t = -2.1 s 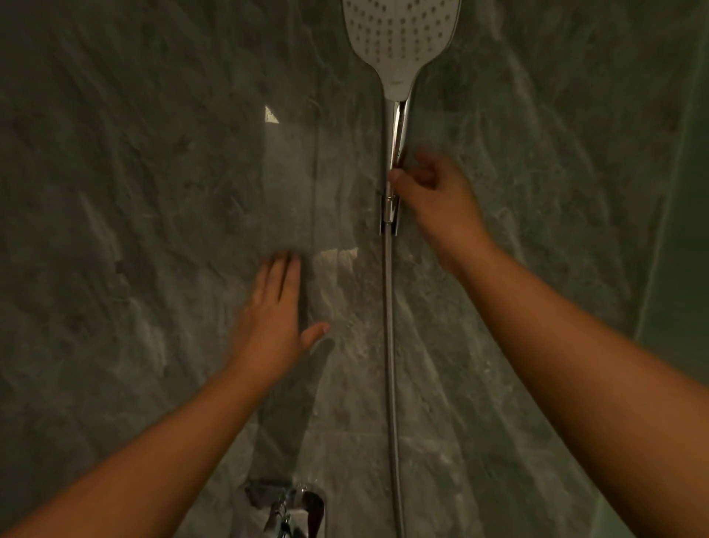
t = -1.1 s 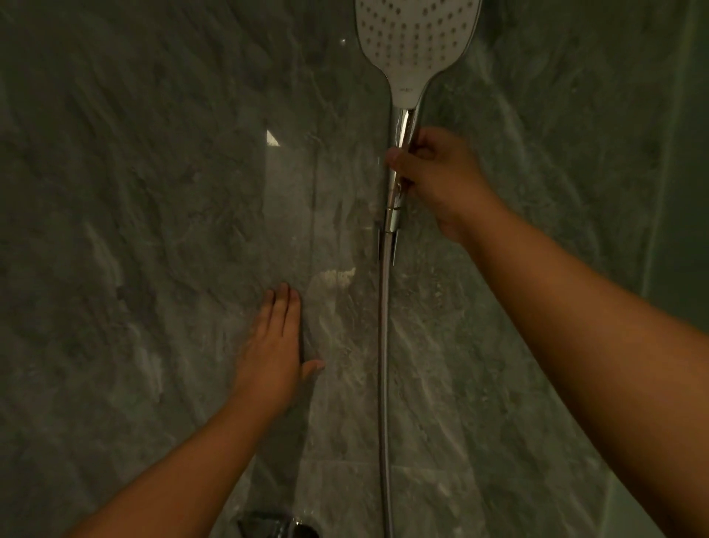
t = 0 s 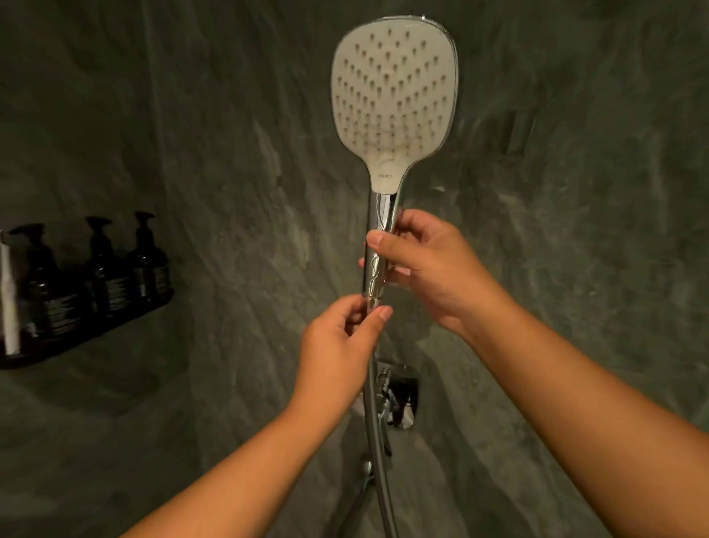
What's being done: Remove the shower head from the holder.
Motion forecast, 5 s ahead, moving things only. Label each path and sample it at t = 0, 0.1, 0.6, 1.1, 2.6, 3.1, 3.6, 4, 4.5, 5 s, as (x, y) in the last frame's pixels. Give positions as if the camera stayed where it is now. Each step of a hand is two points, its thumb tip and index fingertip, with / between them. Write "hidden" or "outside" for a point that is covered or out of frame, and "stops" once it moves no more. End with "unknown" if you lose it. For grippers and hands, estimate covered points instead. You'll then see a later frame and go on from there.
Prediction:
white and chrome shower head: (389, 144) (376, 148) (397, 167) (421, 181) (411, 185) (416, 181) (409, 188) (414, 185) (409, 194) (433, 194)
silver shower hose: (372, 427) (363, 430) (357, 433) (364, 437) (366, 441) (371, 448) (368, 449) (369, 451) (369, 451) (374, 456)
left hand: (386, 309)/(384, 314) (375, 312)/(376, 324) (375, 322)/(377, 335) (386, 332)/(395, 338) (384, 341)/(389, 352) (393, 353)/(405, 355) (393, 351)/(396, 363) (395, 351)/(396, 362) (393, 350)/(395, 363) (399, 355)/(403, 365)
right hand: (367, 240)/(373, 232) (357, 245)/(362, 235) (374, 248)/(367, 238) (388, 247)/(386, 238) (384, 241)/(389, 237) (409, 251)/(396, 244) (389, 264)/(406, 259) (383, 259)/(405, 257) (387, 258)/(388, 253) (403, 256)/(392, 255)

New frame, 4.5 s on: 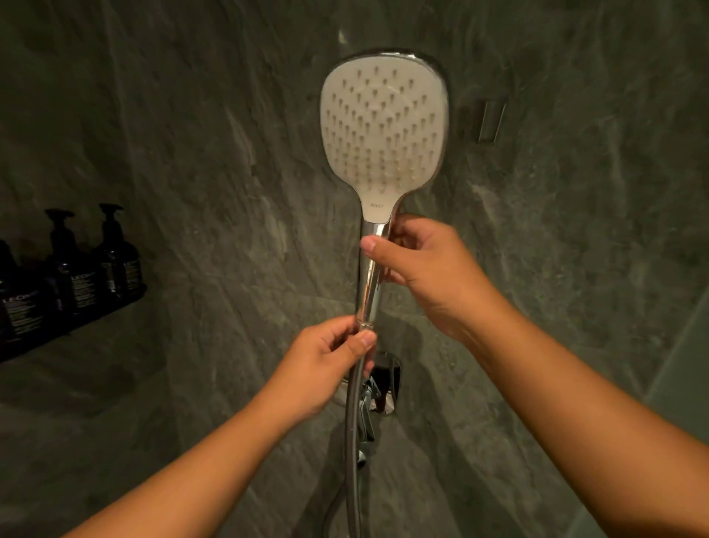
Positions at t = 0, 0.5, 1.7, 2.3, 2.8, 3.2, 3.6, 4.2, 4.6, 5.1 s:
white and chrome shower head: (381, 177) (403, 177) (401, 178) (396, 173) (382, 174) (391, 173) (400, 179) (404, 187) (417, 187) (417, 202)
silver shower hose: (351, 436) (357, 441) (352, 434) (358, 441) (357, 444) (354, 444) (355, 444) (355, 443) (353, 443) (358, 450)
left hand: (371, 335)/(373, 347) (377, 338)/(380, 348) (372, 332)/(378, 344) (378, 342)/(390, 344) (377, 346)/(383, 357) (374, 342)/(380, 352) (378, 341)/(384, 352) (378, 344)/(383, 357) (374, 344)/(380, 355) (378, 349)/(387, 358)
right hand: (362, 243)/(363, 239) (377, 240)/(367, 240) (372, 238)/(375, 234) (391, 243)/(389, 244) (373, 249)/(370, 244) (369, 241)/(387, 249) (370, 239)/(378, 238) (369, 246)/(391, 250) (365, 246)/(377, 251) (386, 247)/(385, 244)

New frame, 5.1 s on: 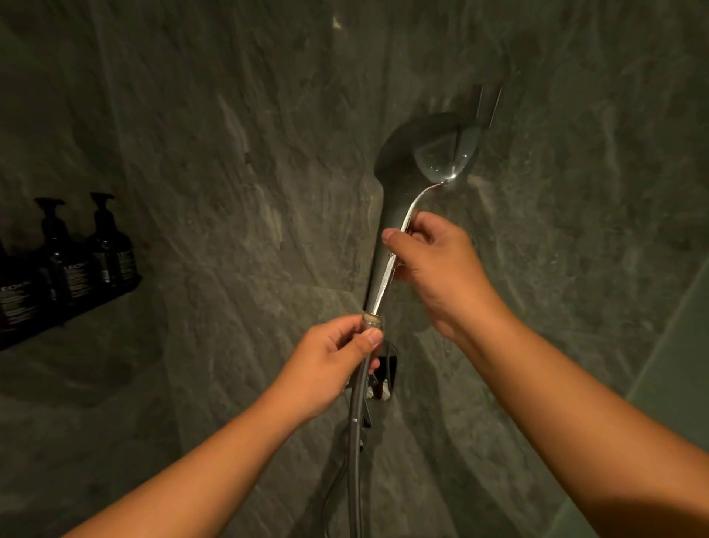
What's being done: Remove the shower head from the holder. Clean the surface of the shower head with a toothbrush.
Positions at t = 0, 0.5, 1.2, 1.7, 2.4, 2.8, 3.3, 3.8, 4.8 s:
white and chrome shower head: (412, 186) (457, 208) (497, 279) (558, 213) (551, 196) (543, 198) (486, 219) (328, 316) outside
silver shower hose: (354, 433) (362, 454) (418, 377) (465, 240) (461, 237) (461, 257) (451, 296) stops
left hand: (374, 334)/(382, 343) (373, 351)/(377, 359) (427, 249)/(432, 254) (513, 53)/(499, 69) (506, 69)/(500, 68) (487, 109)/(485, 86) (477, 196)/(484, 227) (317, 297)/(329, 308) outside
right hand: (381, 233)/(380, 230) (412, 256)/(425, 254) (466, 297)/(469, 314) (533, 226)/(534, 246) (529, 206)/(529, 229) (521, 206)/(517, 228) (472, 226)/(452, 249) (348, 272)/(325, 270) outside

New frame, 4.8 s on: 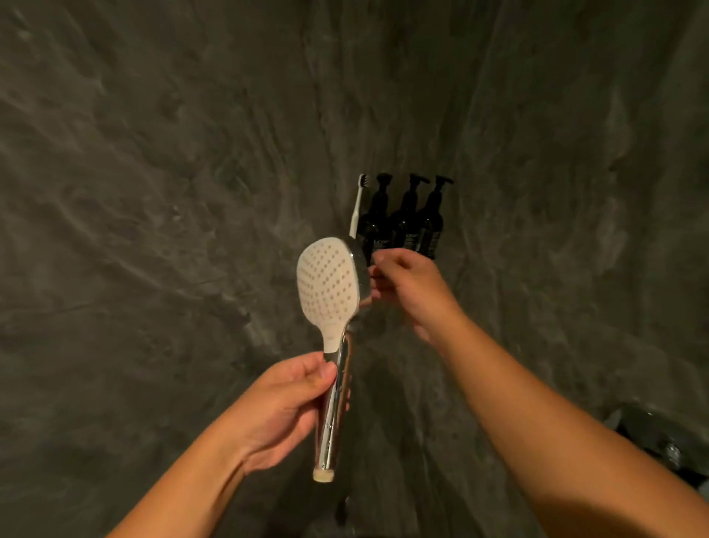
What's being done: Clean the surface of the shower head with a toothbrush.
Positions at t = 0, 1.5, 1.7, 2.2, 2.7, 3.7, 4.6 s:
white and chrome shower head: (333, 322) (334, 279) (397, 294) (575, 381) (627, 394) (617, 397) (621, 399)
white toothbrush: (353, 227) (422, 213) (487, 261) (675, 353) outside outside outside
left hand: (339, 370)/(355, 367) (342, 316)/(343, 323) (401, 329)/(401, 342) (579, 416)/(566, 432) (631, 427)/(616, 437) (632, 448)/(604, 448) (631, 446)/(613, 458)
right hand: (376, 259)/(367, 261) (419, 213)/(403, 215) (487, 269)/(477, 279) (688, 363)/(688, 390) outside outside outside

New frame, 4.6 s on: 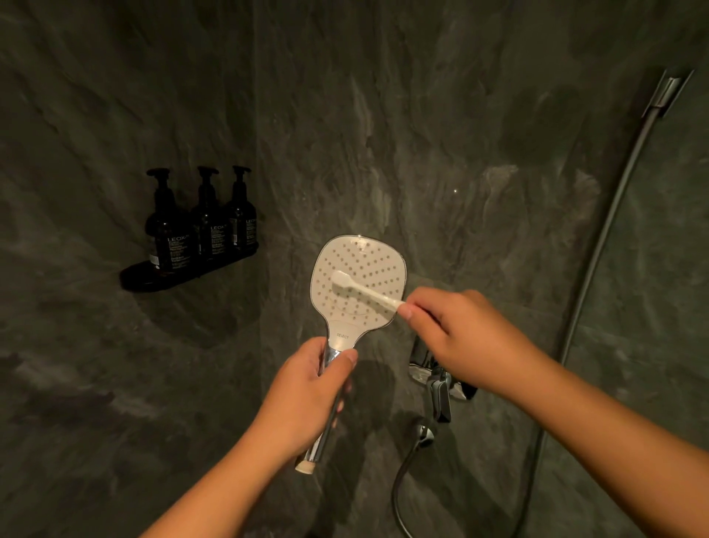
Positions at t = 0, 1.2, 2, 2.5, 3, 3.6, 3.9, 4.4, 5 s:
white toothbrush: (394, 304) (404, 310) (425, 300) (414, 313) (434, 303) (437, 293) (451, 276) (453, 297) (441, 297)
right hand: (399, 305)/(415, 329) (410, 313)/(427, 333) (429, 306)/(444, 328) (423, 318)/(432, 335) (443, 309)/(450, 328) (443, 301)/(457, 322) (461, 283)/(467, 304) (459, 306)/(469, 326) (448, 306)/(457, 329)

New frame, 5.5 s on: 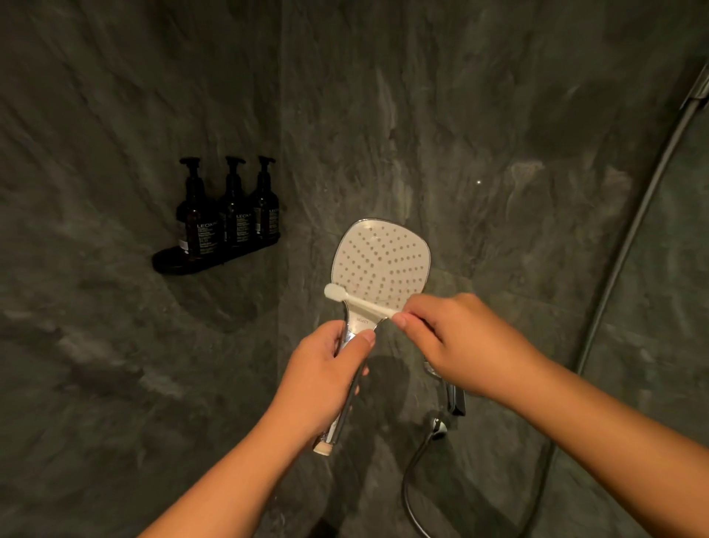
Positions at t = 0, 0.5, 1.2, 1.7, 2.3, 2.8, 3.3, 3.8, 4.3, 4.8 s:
white toothbrush: (388, 314) (388, 300) (409, 288) (402, 317) (424, 288) (428, 301) (413, 332) (429, 327) (436, 289) (440, 303)
right hand: (392, 314)/(415, 334) (392, 300)/(414, 319) (416, 292)/(427, 314) (405, 322)/(422, 340) (430, 297)/(447, 318) (435, 309)/(454, 330) (420, 339)/(432, 350) (437, 334)/(447, 346) (443, 298)/(456, 314) (449, 310)/(458, 326)

